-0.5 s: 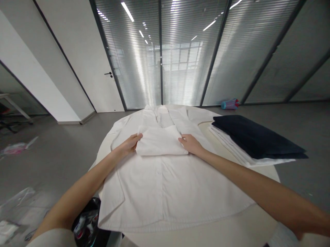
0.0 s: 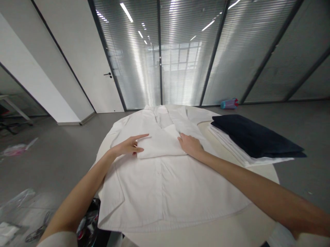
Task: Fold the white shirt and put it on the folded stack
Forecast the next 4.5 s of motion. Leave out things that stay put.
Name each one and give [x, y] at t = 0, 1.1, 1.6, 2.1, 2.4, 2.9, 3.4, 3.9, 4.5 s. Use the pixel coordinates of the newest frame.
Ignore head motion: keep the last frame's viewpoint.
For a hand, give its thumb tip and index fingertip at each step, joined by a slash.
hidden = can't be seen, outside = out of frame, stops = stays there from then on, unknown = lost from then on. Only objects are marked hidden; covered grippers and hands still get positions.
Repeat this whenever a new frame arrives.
white shirt: [161, 136] [161, 136] [161, 135] [161, 135] [161, 135] [161, 135] [161, 135] [162, 135] [162, 129]
left hand: [145, 150]/[148, 136] [144, 155]/[146, 140] [154, 135]/[154, 132] unknown
right hand: [179, 138]/[180, 140] [182, 144]/[181, 138] [168, 135]/[166, 130] [164, 137]/[164, 130] [160, 138]/[160, 131] [168, 141]/[168, 134] [169, 138]/[169, 132] [173, 156]/[171, 151] [175, 138]/[174, 139]

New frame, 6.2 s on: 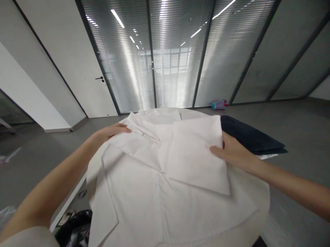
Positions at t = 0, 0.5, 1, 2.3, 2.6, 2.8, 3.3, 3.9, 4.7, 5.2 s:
white shirt: [173, 150] [169, 164] [169, 164] [168, 141] [169, 141] [169, 141] [169, 139] stops
left hand: [133, 132]/[131, 131] [167, 200]/[164, 214] [131, 162]/[143, 160] [153, 141]/[150, 146] [152, 141]/[150, 138] [156, 139]/[152, 131] [153, 139]/[154, 133] [156, 131]/[151, 131] [158, 124]/[157, 119] [170, 135]/[165, 128]
right hand: [211, 145]/[206, 132] [158, 114]/[160, 112] [182, 153]/[170, 156] [184, 146]/[187, 149] [186, 147]/[186, 150] [187, 145]/[191, 140] [174, 161]/[170, 148] [183, 132]/[186, 133] [179, 128]/[179, 123] [175, 133]/[178, 128]

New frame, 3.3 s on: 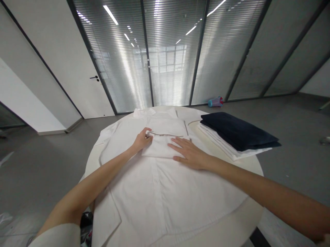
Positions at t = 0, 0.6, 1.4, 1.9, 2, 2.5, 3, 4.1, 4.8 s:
white shirt: [167, 137] [168, 138] [167, 136] [167, 136] [168, 137] [167, 137] [168, 136] [166, 137] [167, 123]
left hand: [151, 138]/[152, 132] [154, 129]/[149, 130] [156, 123]/[155, 118] [168, 133]/[162, 126] [167, 131]/[164, 127] [151, 140]/[150, 135] [157, 133]/[157, 131] [149, 142]/[156, 136] [155, 123]/[155, 121]
right hand: [173, 159]/[168, 146] [181, 130]/[184, 131] [177, 126]/[176, 121] [173, 131]/[176, 126] [175, 130]/[177, 126] [183, 139]/[184, 137] [181, 136]/[183, 132] [186, 151]/[180, 148] [179, 129]/[180, 128]

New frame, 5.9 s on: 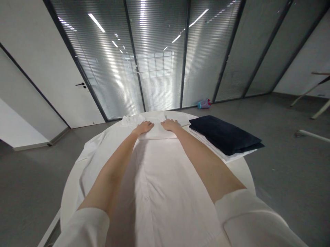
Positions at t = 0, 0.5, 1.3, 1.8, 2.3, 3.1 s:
white shirt: [157, 130] [157, 128] [154, 137] [205, 90] [225, 126] [227, 128]
left hand: [153, 125]/[152, 126] [145, 119]/[146, 118] [143, 144]/[147, 138] [182, 93]/[179, 87] [193, 124]/[201, 119] [138, 157]/[141, 150]
right hand: [160, 122]/[163, 124] [160, 118]/[163, 114] [170, 139]/[164, 136] [225, 96]/[218, 93] [221, 137]/[219, 136] [186, 124]/[183, 116]

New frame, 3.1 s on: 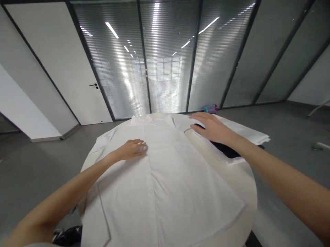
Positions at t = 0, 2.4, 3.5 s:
left hand: [145, 153]/[148, 147] [57, 127]/[60, 126] [108, 147]/[109, 149]
right hand: [191, 125]/[188, 118] [166, 157]/[163, 148] [182, 133]/[182, 135]

